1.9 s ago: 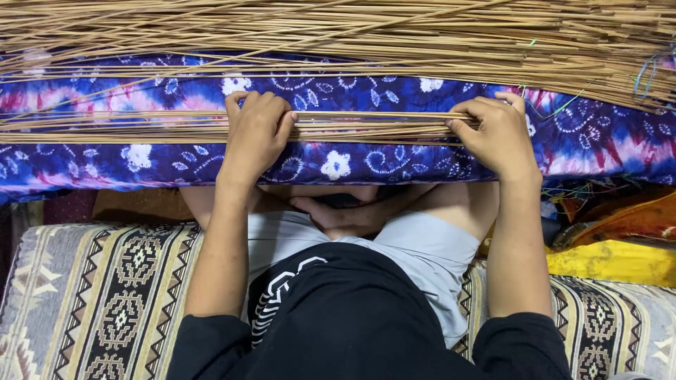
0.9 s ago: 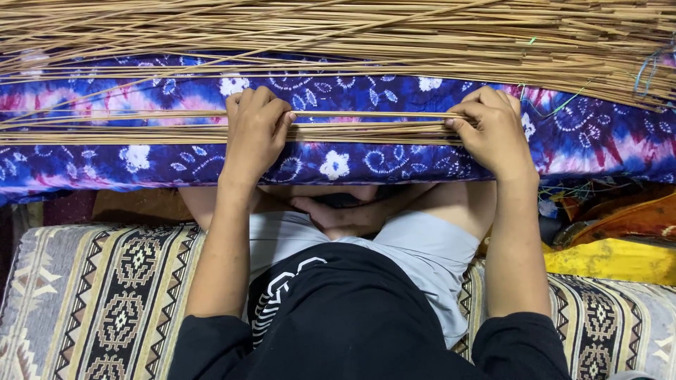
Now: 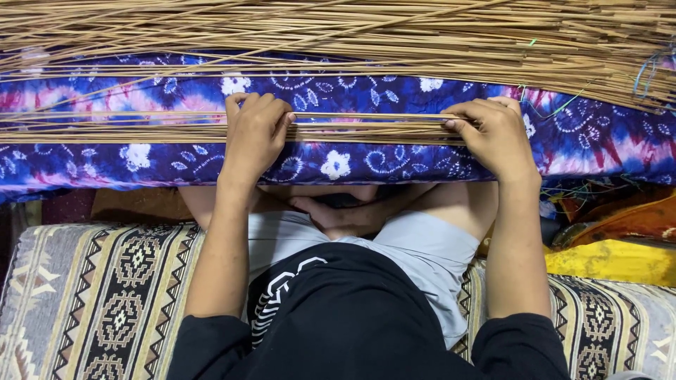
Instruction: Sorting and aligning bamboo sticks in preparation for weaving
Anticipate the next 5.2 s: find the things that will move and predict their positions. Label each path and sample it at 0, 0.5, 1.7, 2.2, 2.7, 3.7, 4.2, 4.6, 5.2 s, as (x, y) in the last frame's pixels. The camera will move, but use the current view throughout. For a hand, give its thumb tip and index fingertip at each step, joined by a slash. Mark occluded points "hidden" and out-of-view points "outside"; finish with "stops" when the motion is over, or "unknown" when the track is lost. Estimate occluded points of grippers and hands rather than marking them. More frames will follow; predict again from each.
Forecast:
small bundle of bamboo sticks: (243, 129) (243, 129) (242, 131) (243, 131) (245, 132) (260, 137) (273, 136) (271, 140) (267, 149)
left hand: (294, 115)/(288, 119) (295, 114)/(288, 120) (297, 114)/(292, 116) (296, 111)/(293, 112) (295, 143)/(277, 126) (265, 131)/(254, 143) (265, 121)/(253, 143) (273, 121)/(268, 141) (275, 141)/(257, 149)
right hand: (450, 124)/(446, 116) (440, 131)/(444, 119) (444, 120)/(444, 116) (440, 118)/(440, 114) (436, 154)/(442, 131) (438, 145)/(450, 132) (560, 101)/(485, 73) (443, 133)/(429, 124) (457, 143)/(466, 141)

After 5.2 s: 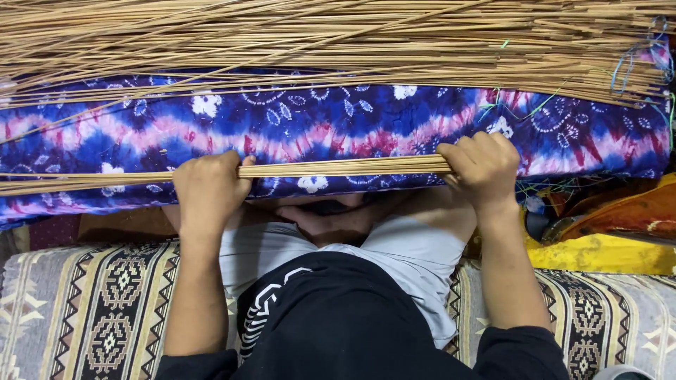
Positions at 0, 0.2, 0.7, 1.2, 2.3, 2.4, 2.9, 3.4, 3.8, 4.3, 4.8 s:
small bundle of bamboo sticks: (241, 172) (241, 170) (241, 168) (240, 170) (245, 167) (247, 167) (241, 162) (233, 155) (237, 159) (236, 153) (231, 140)
left hand: (251, 162)/(232, 172) (240, 157)/(225, 174) (234, 153)/(227, 173) (238, 149)/(233, 172) (241, 149)/(231, 172) (243, 150)/(237, 172) (227, 142)/(224, 164) (271, 156)/(256, 150) (274, 158)/(259, 155) (274, 155)/(257, 153) (269, 142)/(251, 140)
right hand: (433, 155)/(442, 153) (417, 178)/(432, 144) (554, 115)/(491, 77) (442, 140)/(409, 135) (524, 124)/(477, 82) (537, 112)/(484, 82) (438, 148)/(449, 153) (423, 159)/(446, 149) (429, 157)/(432, 138) (427, 151)/(434, 136) (417, 135)/(422, 120)

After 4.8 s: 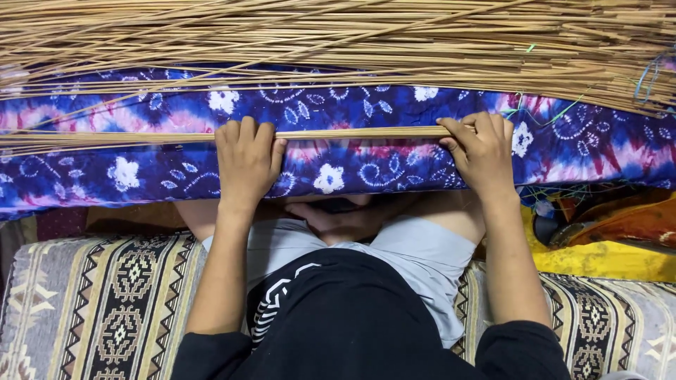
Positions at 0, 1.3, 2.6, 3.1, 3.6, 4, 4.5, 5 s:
single thin bamboo stick: hidden (281, 82) (338, 158) (355, 203) (382, 204) (372, 206) (323, 162) (257, 167)
left hand: (288, 139)/(268, 137) (271, 95)/(264, 91) (275, 172)/(260, 192) (323, 203)/(300, 213) (252, 180)/(239, 179) (213, 188)/(195, 176) (215, 169)/(207, 182) (214, 174)/(203, 180)
right hand: (439, 137)/(444, 121) (415, 102)/(410, 85) (422, 170)/(435, 174) (363, 202)/(374, 200) (372, 204)/(371, 202) (349, 207)/(347, 204) (383, 173)/(384, 172) (410, 166)/(423, 163)

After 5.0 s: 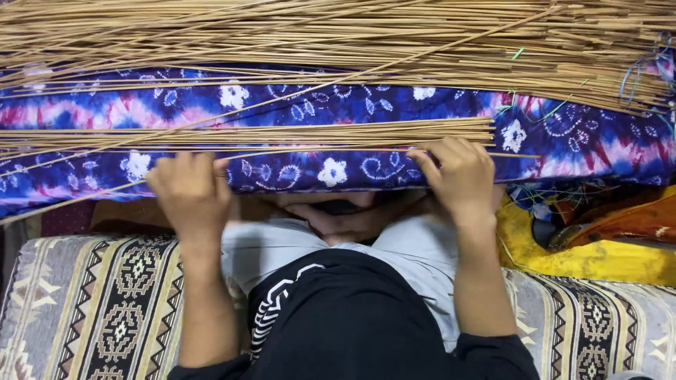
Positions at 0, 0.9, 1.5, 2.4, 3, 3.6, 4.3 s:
single thin bamboo stick: (264, 153) (311, 162) (348, 185) (231, 196) (306, 157) (378, 190) (283, 159)
left hand: (223, 160)/(212, 168) (256, 164)/(233, 164) (271, 171)/(259, 177) (304, 185)/(291, 193) (244, 165)/(231, 176) (280, 170)/(265, 178) (194, 179)/(180, 185)
right hand: (409, 154)/(421, 151) (395, 181)/(390, 180) (356, 192)/(354, 188) (364, 179)/(366, 176) (423, 173)/(428, 168) (384, 189)/(378, 190) (465, 156)/(469, 159)

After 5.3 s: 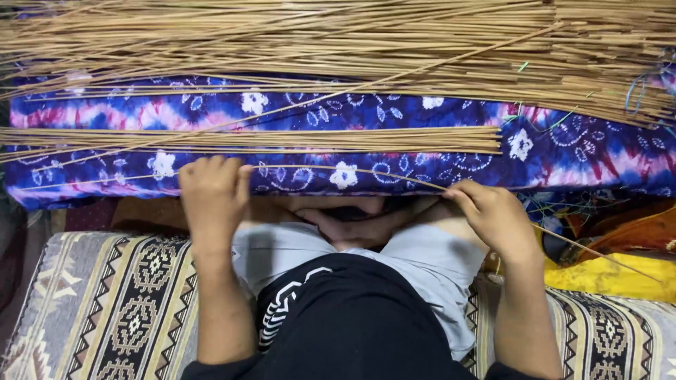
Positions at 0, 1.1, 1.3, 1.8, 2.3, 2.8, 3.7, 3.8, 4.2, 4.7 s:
small bundle of bamboo sticks: (251, 141) (251, 141) (251, 141) (251, 141) (251, 141) (285, 133) (280, 136) (281, 137) (278, 138) (273, 140)
single thin bamboo stick: (354, 170) (447, 201) (451, 206) (302, 194) (313, 177) (275, 146) hidden hidden hidden hidden
left hand: (251, 166)/(238, 175) (314, 184)/(289, 171) (323, 194)/(309, 197) (331, 193)/(317, 197) (310, 178)/(296, 187) (297, 151)/(293, 148) (309, 148)/(292, 132) (308, 148)/(292, 131) (305, 145)/(286, 126) (294, 117)/(289, 109)
right hand: (453, 193)/(448, 196) (380, 189)/(385, 190) (360, 196)/(361, 199) (350, 197)/(350, 192) (385, 172)/(389, 172) (440, 142)/(443, 137) (458, 149)/(465, 132) (460, 150)/(466, 129) (459, 153)/(470, 121) (469, 134)/(469, 118)

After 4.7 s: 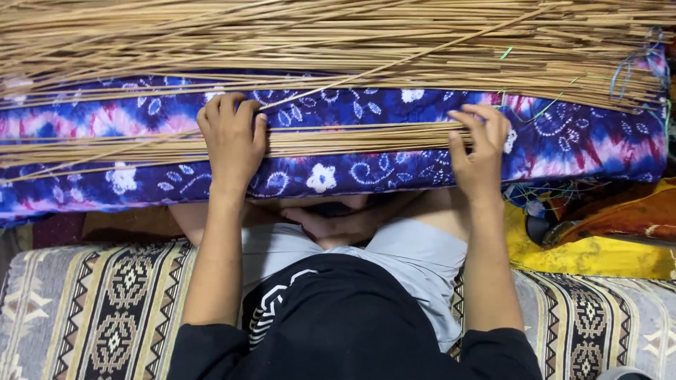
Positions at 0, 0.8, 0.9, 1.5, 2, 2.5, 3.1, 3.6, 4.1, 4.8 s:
single thin bamboo stick: (272, 104) (262, 185) (238, 181) (303, 169) (329, 182) (361, 209) (267, 165) (294, 158) (366, 195) (269, 207)
left hand: (263, 117)/(256, 109) (311, 180)/(294, 191) (279, 175)/(263, 188) (245, 185)/(233, 192) (266, 179)/(254, 182) (322, 203)/(307, 199) (250, 171)/(237, 177) (224, 173)/(206, 178) (260, 184)/(249, 184) (315, 200)/(301, 203)
right hand: (449, 130)/(449, 113) (333, 183)/(339, 178) (365, 170)/(373, 170) (437, 190)/(436, 188) (400, 201)/(395, 198) (353, 212)/(348, 207) (395, 162)/(401, 160) (413, 174)/(415, 173) (380, 200)/(380, 202) (335, 199)/(342, 195)

